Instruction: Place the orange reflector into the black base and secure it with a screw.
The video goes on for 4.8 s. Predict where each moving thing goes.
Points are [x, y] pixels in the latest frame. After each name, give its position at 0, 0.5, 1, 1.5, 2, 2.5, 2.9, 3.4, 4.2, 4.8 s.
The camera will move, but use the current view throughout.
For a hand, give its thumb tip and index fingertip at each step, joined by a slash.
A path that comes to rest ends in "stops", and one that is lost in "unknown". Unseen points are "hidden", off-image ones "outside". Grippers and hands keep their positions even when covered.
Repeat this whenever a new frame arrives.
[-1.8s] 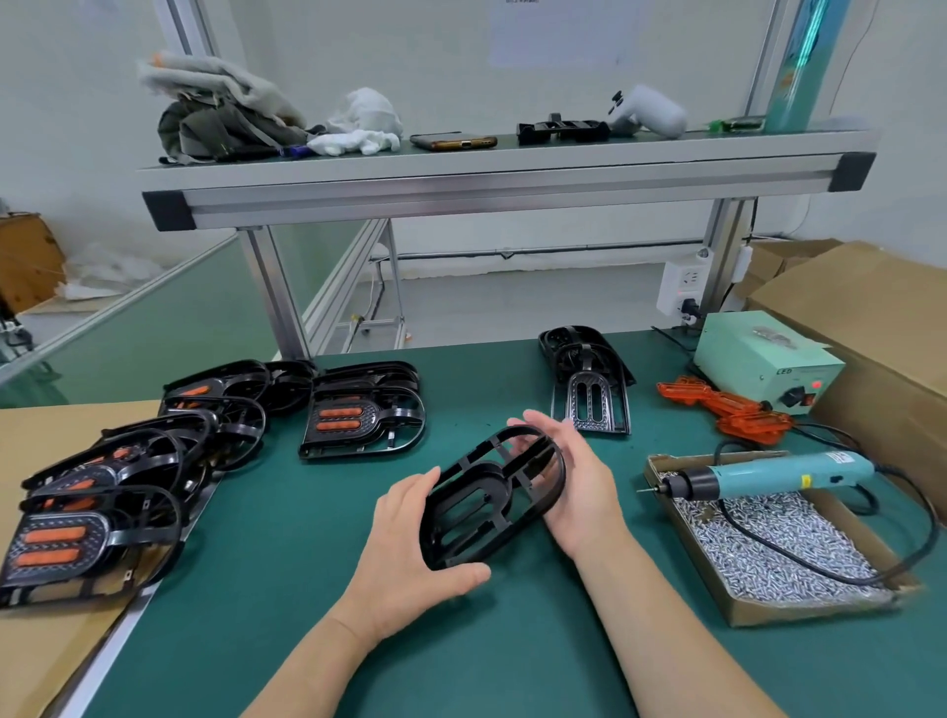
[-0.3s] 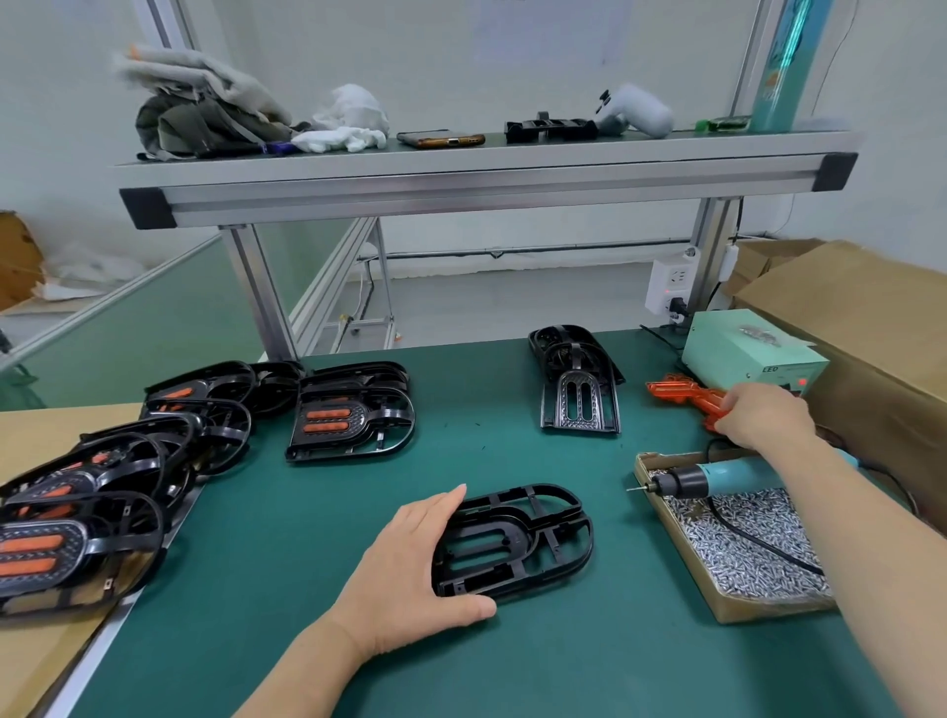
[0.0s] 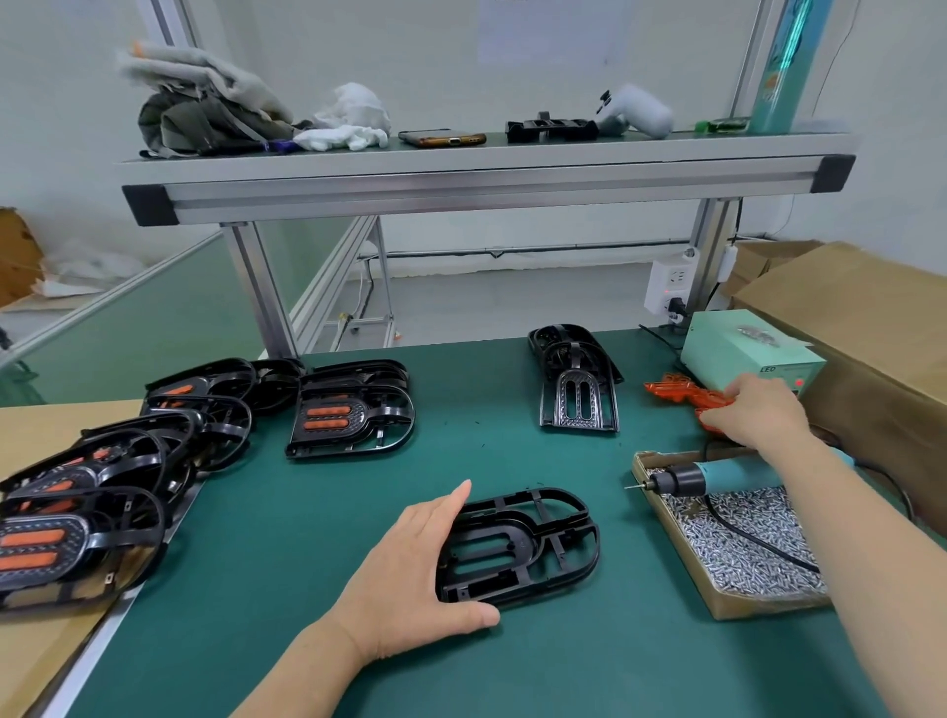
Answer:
black plastic base: [516, 546] [522, 566] [480, 594] stops
orange reflector: [712, 398] [620, 415] [519, 466] [463, 512] [462, 522] [463, 527] [456, 543] [468, 550] [505, 531] [482, 557]
left hand: [496, 615]/[471, 476] [500, 637]/[470, 488] [448, 527]/[455, 517] [428, 514]/[447, 532] [435, 523]/[447, 548] [432, 521]/[444, 545] [435, 524]/[446, 550] [434, 523]/[439, 566] [414, 542]/[436, 519] [425, 540]/[443, 523]
right hand: [703, 417]/[727, 401] [602, 431]/[631, 391] [502, 501]/[543, 432] [453, 551]/[490, 465] [449, 566]/[486, 470] [443, 564]/[481, 479] [465, 550]/[447, 517] [477, 566]/[457, 528] [509, 556]/[502, 511] [486, 583]/[479, 537]

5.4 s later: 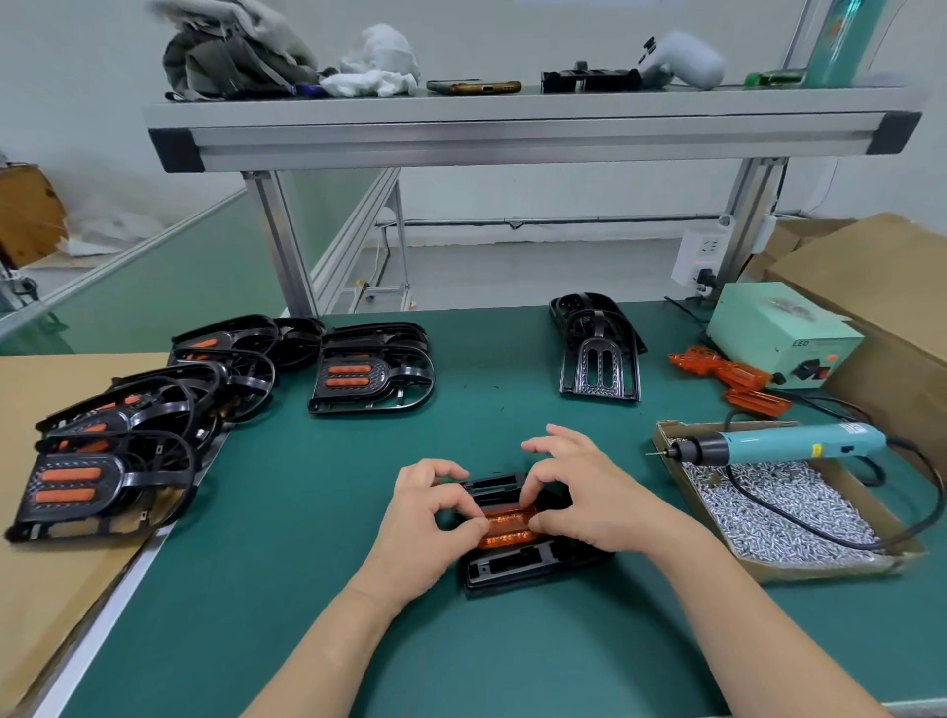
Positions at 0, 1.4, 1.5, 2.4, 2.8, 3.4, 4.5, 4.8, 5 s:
black plastic base: [539, 548] [552, 526] [556, 525] [552, 518] stops
orange reflector: [506, 529] [519, 527] stops
teal electric screwdriver: [777, 444] [777, 444] [779, 444] [814, 446] [794, 441] [779, 427] [669, 402] [658, 409] [649, 413]
small silver screw: hidden hidden hidden hidden hidden hidden [565, 473] [547, 473] [537, 475]
left hand: [483, 521]/[482, 528] [503, 500]/[506, 501] [524, 488]/[526, 490] [723, 488]/[724, 480] [733, 498]/[715, 495] [714, 474]/[712, 484] [557, 489]/[558, 478] [542, 486]/[545, 477] [532, 483]/[542, 477]
right hand: [523, 522]/[516, 507] [767, 447]/[787, 458] [787, 438]/[805, 452] [805, 397]/[790, 414] [780, 385]/[762, 401] [761, 368]/[744, 388] [650, 356]/[659, 367] [639, 368]/[649, 379] [634, 369]/[646, 382]

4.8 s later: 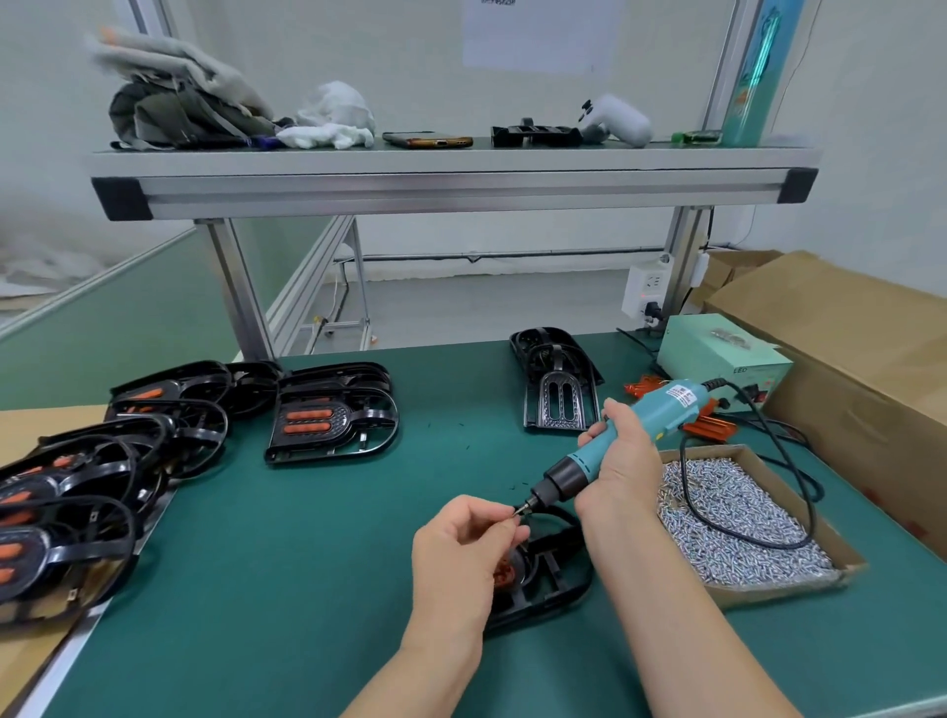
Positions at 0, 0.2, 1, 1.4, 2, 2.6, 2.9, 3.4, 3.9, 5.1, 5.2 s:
black plastic base: [527, 569] [527, 569] [527, 569] [527, 569] [527, 569] [527, 569] [507, 574] [511, 571] [508, 573] [516, 568] [517, 567]
orange reflector: [503, 571] [503, 571] [503, 571] [503, 571] [503, 571] [503, 571] [473, 573] [480, 576] stops
teal electric screwdriver: [618, 443] [611, 448] [592, 451] [583, 452] [565, 452] [574, 449] [602, 438] [585, 427] [555, 433] [635, 421] [647, 424]
small silver screw: [516, 514] [507, 516] [480, 511] [477, 518] [469, 516] [469, 522] [501, 535] [511, 555] [506, 562] hidden hidden
left hand: [512, 527]/[515, 518] [502, 525]/[512, 519] [479, 516]/[485, 506] [474, 521]/[477, 514] [464, 522]/[472, 497] [475, 528]/[474, 482] [501, 562]/[475, 505] [507, 581]/[491, 571] [506, 584]/[491, 574] stops
right hand: [598, 402]/[608, 412] [594, 403]/[606, 415] [572, 408]/[582, 418] [562, 408]/[574, 416] [553, 408]/[565, 416] [560, 406]/[571, 414] [581, 396]/[594, 404] [549, 397]/[565, 409] [521, 403]/[535, 410] [598, 359]/[606, 375] [629, 368]/[626, 381]

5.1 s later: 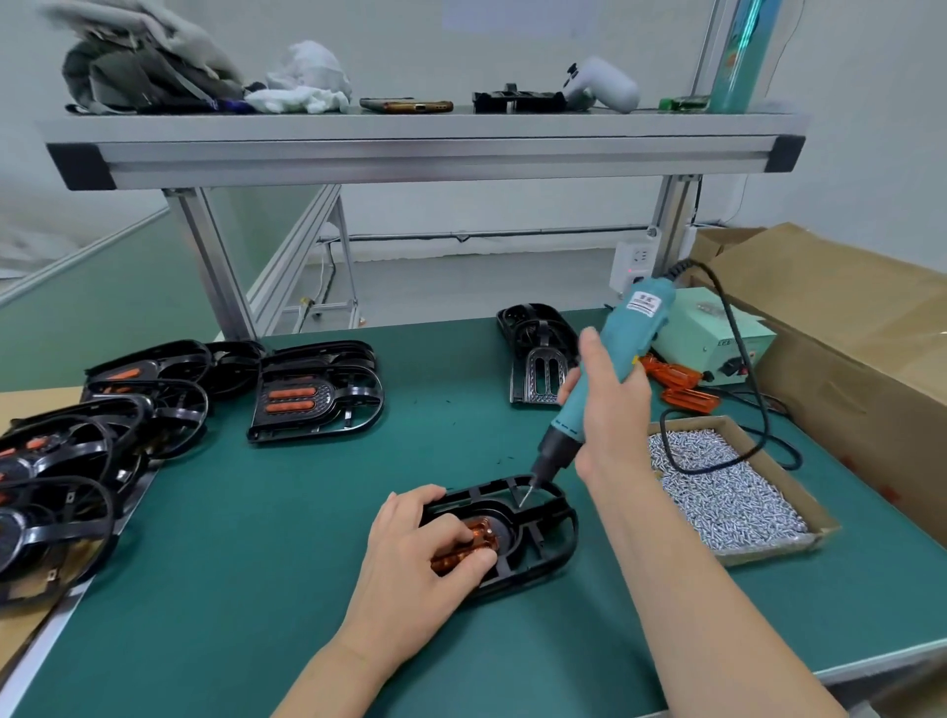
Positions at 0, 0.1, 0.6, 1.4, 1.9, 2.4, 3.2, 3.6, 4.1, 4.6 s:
teal electric screwdriver: [605, 378] [620, 384] [651, 419] [638, 424] [638, 424] [638, 424] [638, 424] [638, 424] [641, 427] [652, 404]
small silver screw: hidden hidden hidden hidden hidden [619, 423] [430, 493] [430, 505] [439, 507] [444, 513]
left hand: [488, 550]/[473, 549] [488, 552]/[472, 549] [489, 551]/[475, 549] [487, 551]/[474, 549] [488, 548]/[478, 539] [456, 518]/[453, 512] [420, 501]/[423, 490] [431, 508]/[432, 513] [434, 514]/[436, 518] [441, 517]/[444, 523]
right hand: [581, 331]/[589, 347] [612, 340]/[610, 353] [639, 395]/[654, 406] [657, 444]/[660, 441] [654, 476]/[643, 476] [624, 421]/[626, 435] [431, 486]/[441, 507] [573, 400]/[586, 400] [628, 395]/[679, 410] [643, 355]/[652, 370]

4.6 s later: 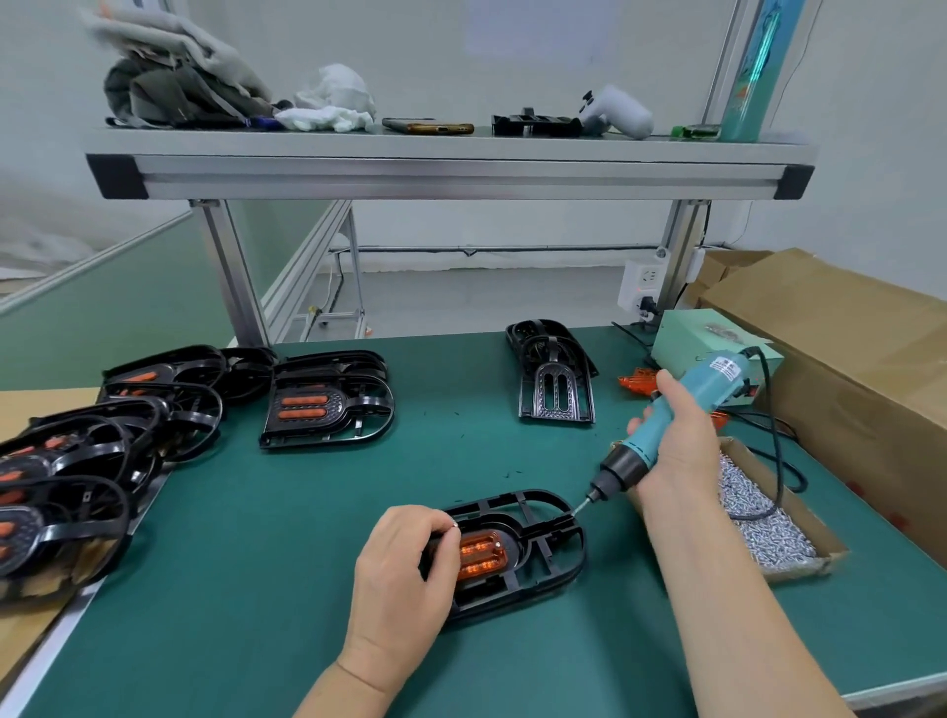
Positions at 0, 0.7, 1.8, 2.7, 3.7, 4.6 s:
orange reflector: [478, 557] [478, 557] [478, 557] [478, 557] [478, 557] [460, 565]
teal electric screwdriver: [667, 422] [586, 431] [576, 436] [563, 432] [541, 438] [548, 433]
left hand: [451, 528]/[454, 534] [459, 539]/[462, 543] [458, 541]/[457, 547] [453, 535]/[450, 542] [441, 529]/[449, 500] [490, 596]/[420, 461]
right hand: [653, 373]/[661, 388] [566, 387]/[578, 399] [558, 393]/[571, 404] [553, 392]/[568, 403] [538, 394]/[553, 405] [537, 386]/[550, 398]

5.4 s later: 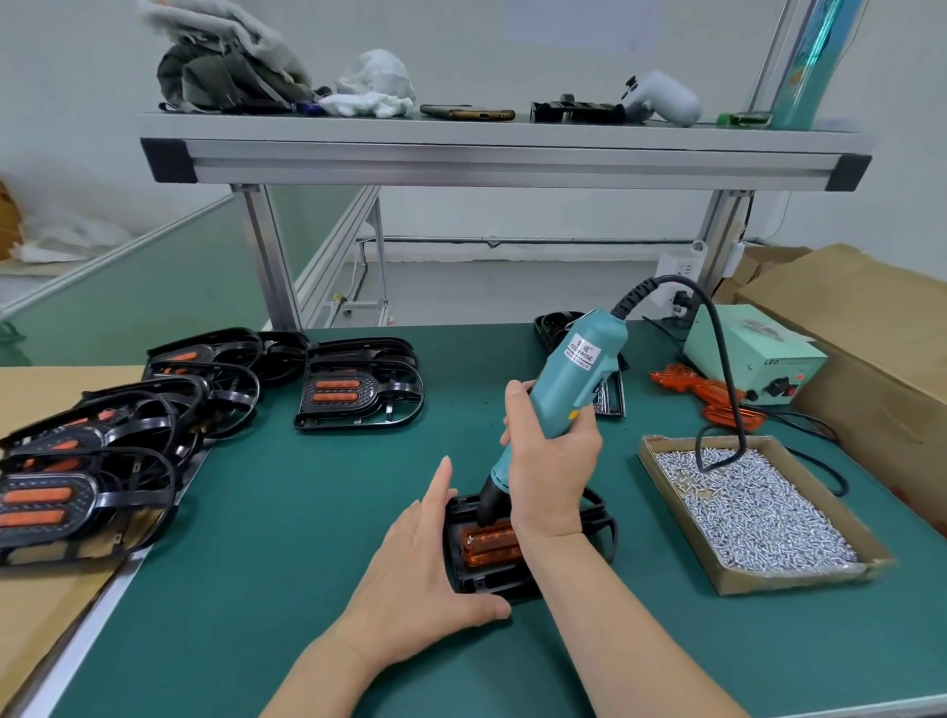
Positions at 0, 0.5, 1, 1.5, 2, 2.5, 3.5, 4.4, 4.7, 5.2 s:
black plastic base: [518, 548] [511, 547] [506, 553] [514, 548] [528, 541] [529, 539] [494, 500] [463, 452] [446, 451] [456, 431]
orange reflector: [493, 545] [487, 546] [483, 546] [488, 546] [498, 545] [499, 542] [469, 510] [439, 474] [420, 454] [432, 430]
teal electric screwdriver: [552, 409] [529, 406] [507, 404] [535, 411] [658, 404] [735, 445] stops
left hand: [510, 609]/[442, 453] [511, 607]/[439, 453] [509, 604]/[450, 451] [510, 608]/[441, 453] [508, 605]/[440, 456] [512, 608]/[445, 456] [481, 566]/[412, 446] [412, 496]/[399, 450] [390, 502]/[397, 446] [413, 470]/[415, 487]
right hand: [511, 382]/[524, 395] [485, 389]/[496, 397] [464, 400]/[483, 417] [484, 387]/[497, 406] [637, 354]/[645, 375] [737, 408]/[742, 425] [703, 425]/[722, 388] [507, 460]/[505, 417] [507, 453]/[503, 440] [509, 450]/[505, 438]

